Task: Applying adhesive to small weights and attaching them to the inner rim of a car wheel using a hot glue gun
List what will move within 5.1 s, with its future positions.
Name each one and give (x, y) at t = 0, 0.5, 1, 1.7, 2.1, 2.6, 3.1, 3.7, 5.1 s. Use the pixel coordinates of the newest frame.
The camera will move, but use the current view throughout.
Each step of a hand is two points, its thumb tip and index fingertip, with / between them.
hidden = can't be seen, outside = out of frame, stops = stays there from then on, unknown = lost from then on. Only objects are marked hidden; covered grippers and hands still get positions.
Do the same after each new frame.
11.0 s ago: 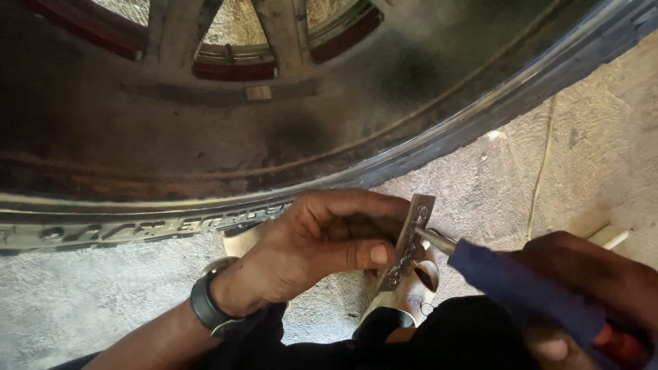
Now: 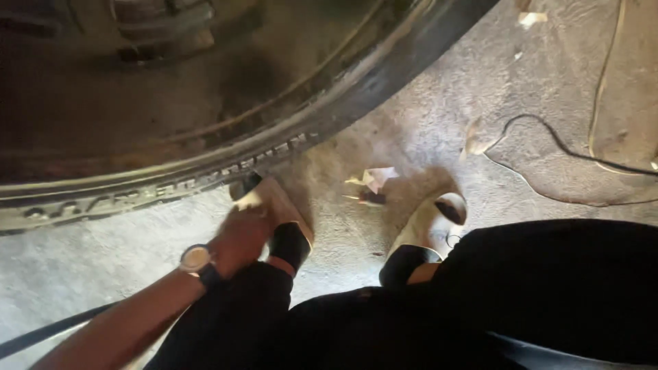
white backing paper scrap: (376, 179) (376, 179) (429, 149) outside outside (467, 112) (376, 126) hidden hidden
left hand: (267, 230)/(266, 223) (363, 195)/(369, 188) (414, 148)/(413, 147) outside outside (448, 108)/(470, 90) (374, 134)/(369, 103) outside unknown

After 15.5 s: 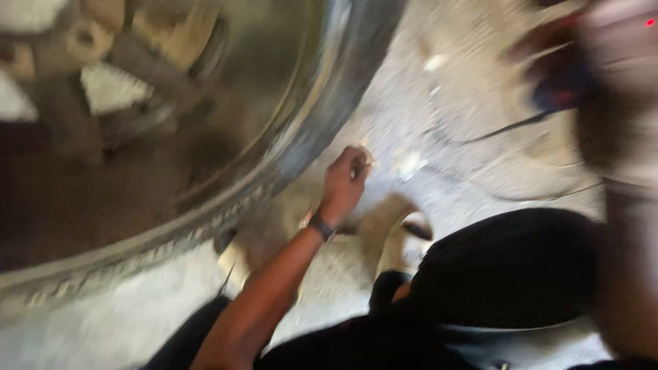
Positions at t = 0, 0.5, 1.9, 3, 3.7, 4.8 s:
blue hot glue gun: hidden (507, 48) (579, 2) (489, 37) outside (514, 121)
white backing paper scrap: (365, 159) (446, 87) hidden hidden (494, 60) (469, 23)
small square wheel weight: hidden (448, 121) hidden (380, 174) (137, 103) (339, 94)
left hand: (369, 168)/(364, 161) (442, 135)/(442, 115) (357, 159)/(369, 143) (379, 168)/(387, 4) (104, 121)/(48, 27) (313, 111)/(320, 72)

